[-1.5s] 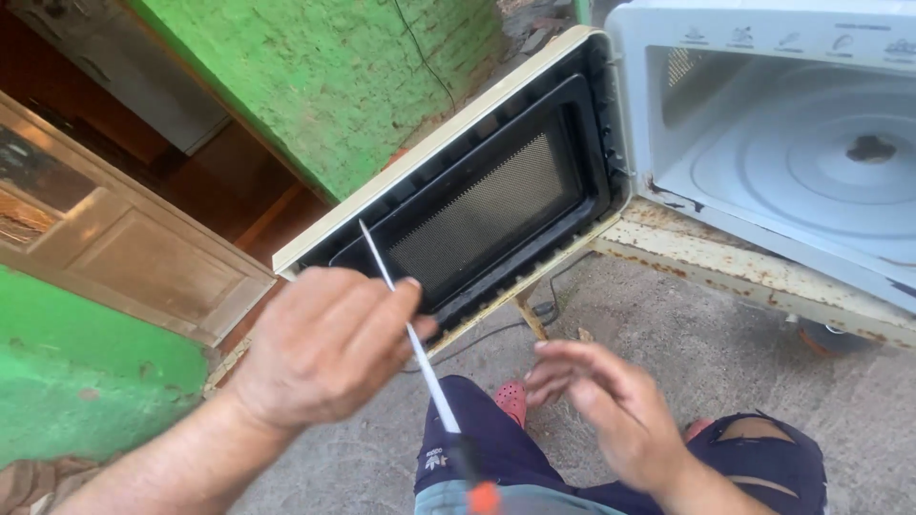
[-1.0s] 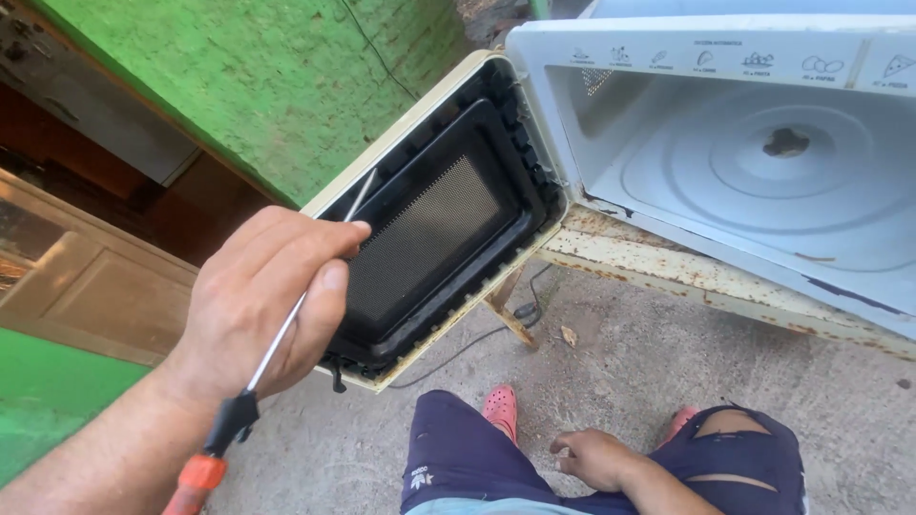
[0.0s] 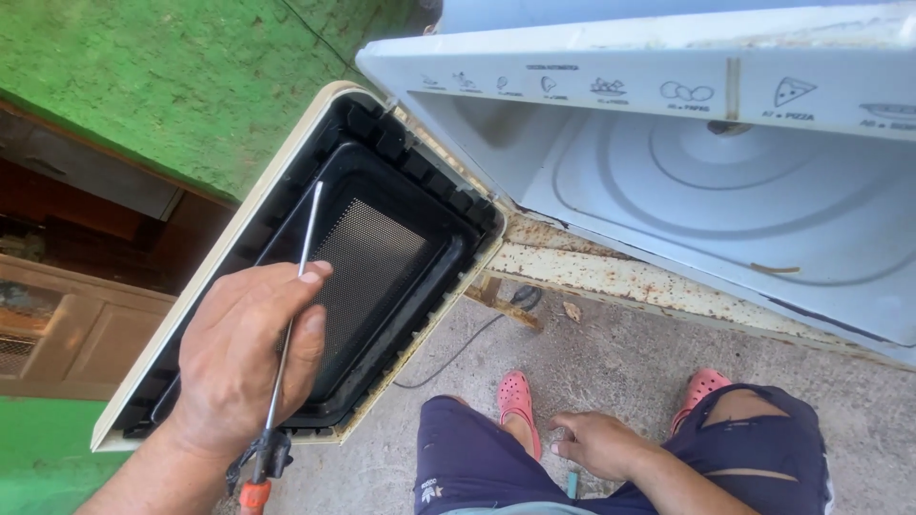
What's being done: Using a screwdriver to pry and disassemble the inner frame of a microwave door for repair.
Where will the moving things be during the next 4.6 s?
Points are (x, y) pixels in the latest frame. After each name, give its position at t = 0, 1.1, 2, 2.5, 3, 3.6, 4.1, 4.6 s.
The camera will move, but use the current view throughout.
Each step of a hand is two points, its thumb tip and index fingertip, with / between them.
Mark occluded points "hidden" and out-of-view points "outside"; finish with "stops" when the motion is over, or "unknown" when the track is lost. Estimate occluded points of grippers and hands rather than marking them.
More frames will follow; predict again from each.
orange-handled screwdriver: (273, 408) (383, 508) outside outside outside outside outside outside
left hand: (319, 311)/(318, 280) (436, 429)/(428, 392) (490, 453)/(488, 425) outside/(428, 498) outside outside outside outside
right hand: (553, 446)/(546, 430) (566, 447)/(558, 430) (581, 465)/(573, 446) (582, 474)/(574, 453) (575, 485)/(570, 467) (383, 513)/(384, 486) (307, 503)/(304, 484) (311, 479)/(300, 459)

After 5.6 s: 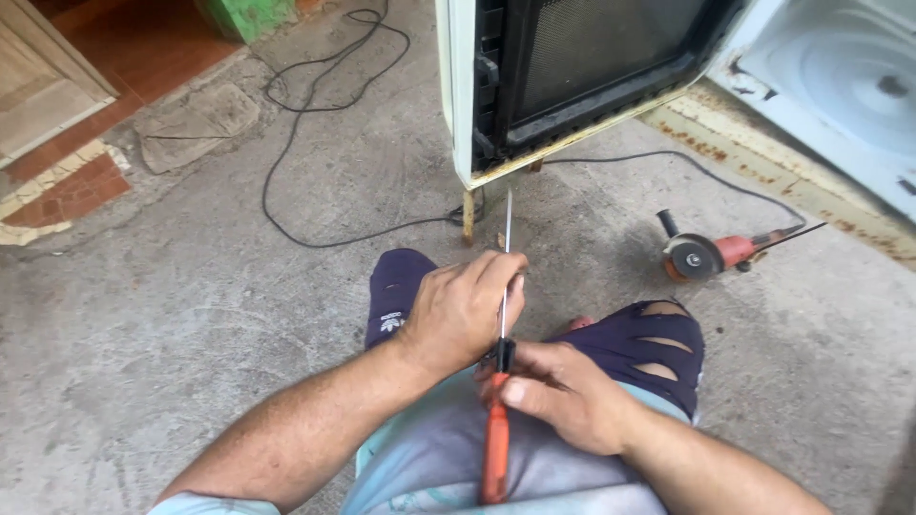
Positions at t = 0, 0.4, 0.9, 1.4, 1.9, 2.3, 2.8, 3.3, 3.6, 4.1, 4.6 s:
orange-handled screwdriver: (504, 343) (615, 284) (602, 272) (597, 252) (606, 243) (601, 261) (593, 261) (599, 258) (595, 256) (591, 243) (597, 236)
microwave door with black inner frame: (587, 50) (587, 50) (587, 50) (559, 61) (537, 57) (536, 68) (561, 73) (551, 76) (546, 79) (544, 75) (536, 64)
left hand: (514, 281)/(521, 268) (596, 254)/(643, 229) (500, 193)/(457, 149) (508, 162)/(487, 145) (513, 164)/(505, 171) (516, 166)/(502, 161) (515, 178)/(494, 164) (517, 179)/(504, 172) (518, 179)/(504, 171) (518, 176)/(502, 155) (518, 167)/(506, 144)
right hand: (501, 386)/(497, 392) (608, 336)/(590, 295) (605, 280)/(584, 264) (600, 259)/(578, 235) (604, 242)/(576, 223) (596, 254)/(561, 248) (591, 257)/(558, 253) (589, 246)/(559, 229) (583, 245)/(557, 234) (557, 208)/(535, 206) (563, 195)/(537, 196)

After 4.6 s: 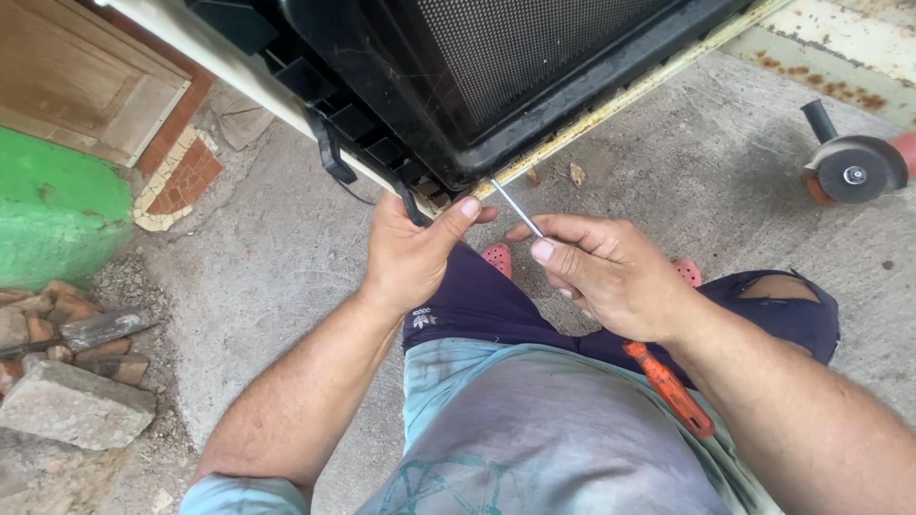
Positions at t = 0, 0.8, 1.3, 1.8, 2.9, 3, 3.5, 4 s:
orange-handled screwdriver: (594, 300) (596, 296) (606, 334) (613, 337) (598, 316) (599, 320) (588, 331) (574, 334)
microwave door with black inner frame: (472, 43) (465, 14) (472, 23) (477, 37) (463, 38) (466, 36) (489, 45) (502, 48)
right hand: (540, 243)/(509, 238) (537, 234)/(503, 225) (550, 267)/(511, 264) (537, 262)/(506, 246) (525, 250)/(493, 244) (528, 253)/(497, 246) (533, 269)/(503, 256) (525, 264)/(499, 263)

